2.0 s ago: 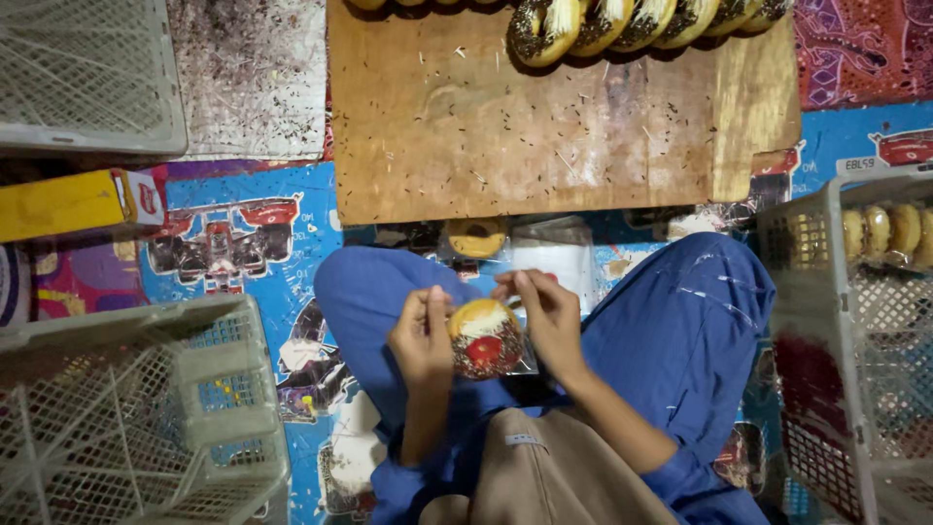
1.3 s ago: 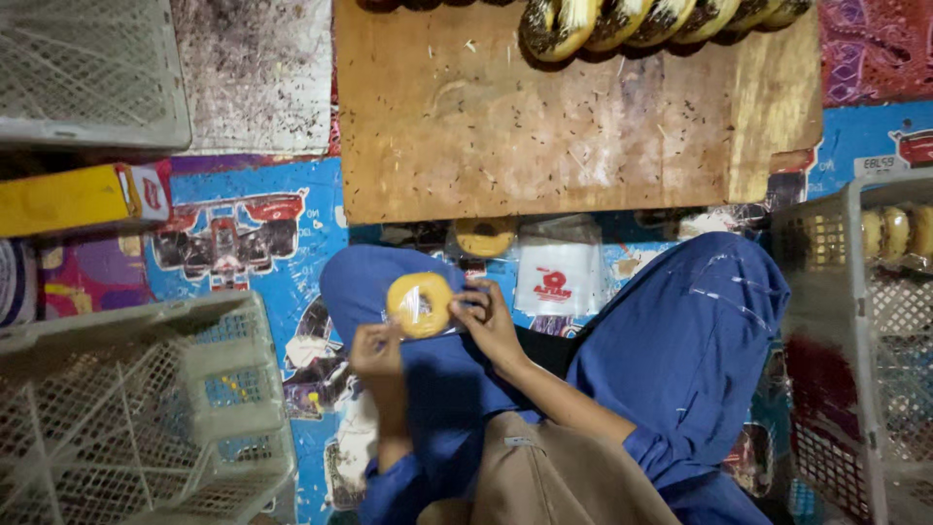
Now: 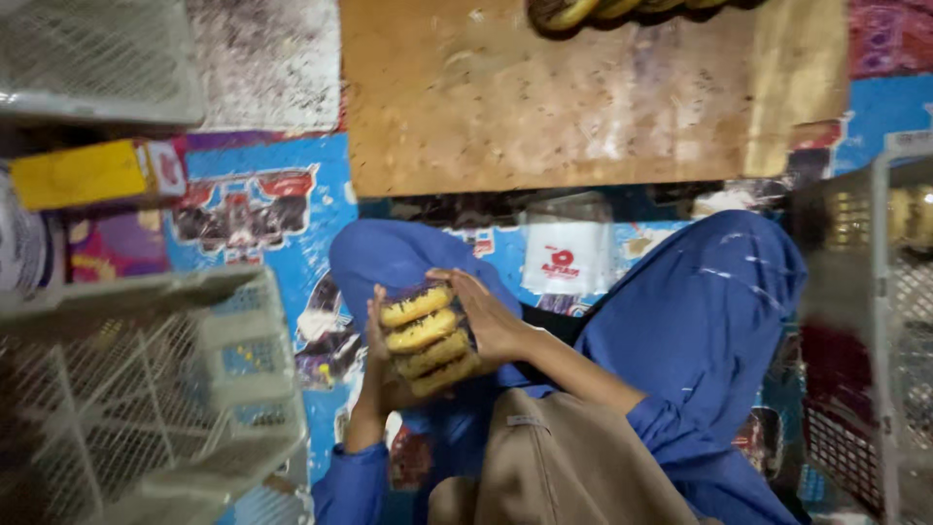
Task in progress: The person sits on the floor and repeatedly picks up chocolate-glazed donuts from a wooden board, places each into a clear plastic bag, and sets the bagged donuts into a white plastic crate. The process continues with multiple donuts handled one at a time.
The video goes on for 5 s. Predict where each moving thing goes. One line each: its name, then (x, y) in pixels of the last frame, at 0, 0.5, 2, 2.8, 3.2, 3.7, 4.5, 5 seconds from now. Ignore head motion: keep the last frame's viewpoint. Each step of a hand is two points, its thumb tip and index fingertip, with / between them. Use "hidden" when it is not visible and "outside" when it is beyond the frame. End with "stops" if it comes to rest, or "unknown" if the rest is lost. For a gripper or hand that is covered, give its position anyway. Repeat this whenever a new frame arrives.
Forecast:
bagged chocolate donut: (415, 306) (502, 284) hidden hidden hidden hidden hidden hidden
stack of bagged donuts: (433, 351) (503, 344) (917, 308) stops
chocolate and cream donut: (561, 12) (561, 12) (561, 12) (561, 12) (561, 12) (558, 7) (458, 242) (547, 383)
clear plastic bag with red logo: (566, 255) (566, 255) (572, 258) (608, 239) (519, 233) (399, 223) (455, 239) (548, 372)
left hand: (457, 378)/(462, 341) (551, 374)/(525, 308) (555, 290)/(527, 254) (623, 290)/(635, 261) (487, 216)/(499, 197) (346, 216)/(369, 191) (423, 245)/(436, 203) (527, 334)/(526, 331)
right hand: (446, 364)/(448, 267) (518, 386)/(505, 306) (586, 258)/(583, 243) (593, 278)/(586, 249) (494, 301)/(480, 234) (558, 52)/outside (490, 299)/(506, 267) (528, 343)/(515, 322)

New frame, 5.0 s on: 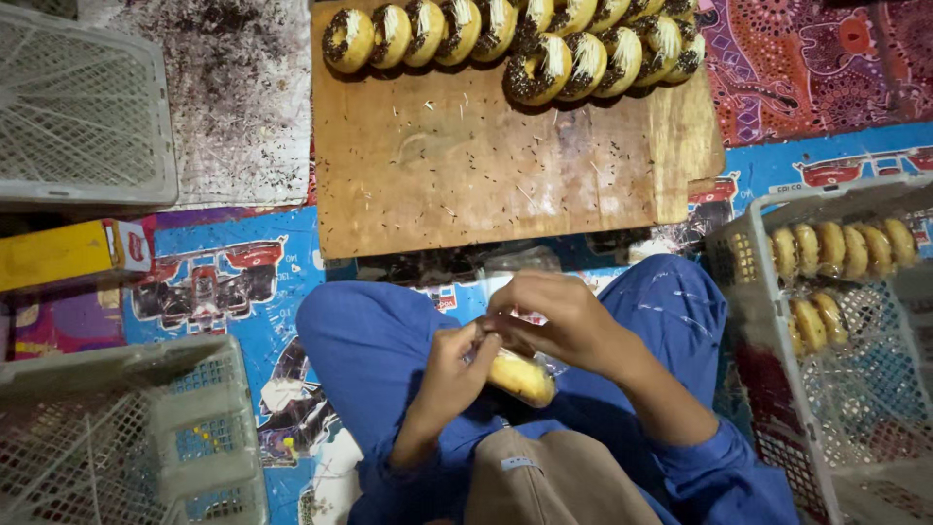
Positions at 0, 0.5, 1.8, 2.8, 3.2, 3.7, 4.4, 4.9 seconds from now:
chocolate and cream donut: (518, 373) (522, 381) (471, 345) (435, 345) (390, 325) (459, 277) stops
clear plastic bag with red logo: (518, 365) (521, 377) (470, 341) (435, 336) (391, 326) (459, 277) stops
clear plastic bag with red logo: (526, 285) (526, 285) (526, 285) (526, 285) (526, 285) (520, 282) (545, 284) (537, 187)
left hand: (498, 344)/(496, 342) (492, 351)/(496, 348) (449, 332)/(465, 322) (378, 306)/(387, 308) (360, 339)/(362, 346) (445, 272)/(433, 278) (548, 297)/(555, 293) (473, 275)/(493, 221)
right hand: (499, 334)/(486, 314) (518, 359)/(498, 333) (631, 258)/(626, 251) (457, 281)/(449, 286) (424, 330)/(427, 335) (535, 286)/(535, 274) (556, 316)/(551, 299) (505, 320)/(488, 269)

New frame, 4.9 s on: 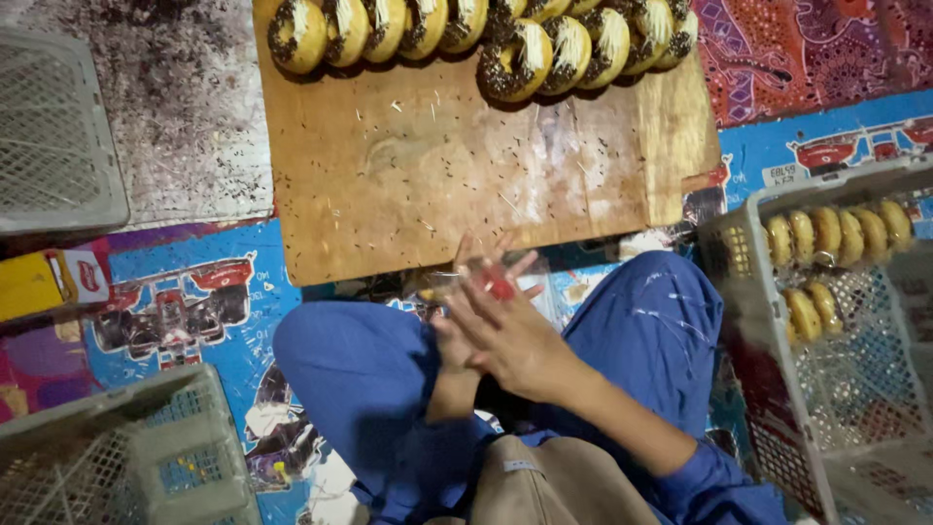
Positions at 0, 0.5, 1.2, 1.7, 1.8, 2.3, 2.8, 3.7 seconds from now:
chocolate and cream donut: (515, 61) (511, 69) (442, 314) (420, 313) (439, 327) (510, 436) (462, 392) (436, 389)
clear plastic bag with red logo: (496, 289) (354, 279) (422, 336) (408, 344) (427, 362) (505, 477) (453, 417) (426, 393)
left hand: (443, 315)/(462, 247) (289, 296)/(333, 252) (367, 326)/(389, 259) (386, 325)/(427, 262) (397, 324)/(439, 272) (484, 383)/(494, 379) (437, 377)/(448, 370) (383, 350)/(391, 362)
right hand: (482, 355)/(460, 304) (515, 113)/(530, 15) (440, 358)/(480, 303) (454, 370)/(468, 330) (468, 377)/(448, 361) (477, 403)/(477, 377) (570, 298)/(570, 286) (449, 324)/(427, 326)

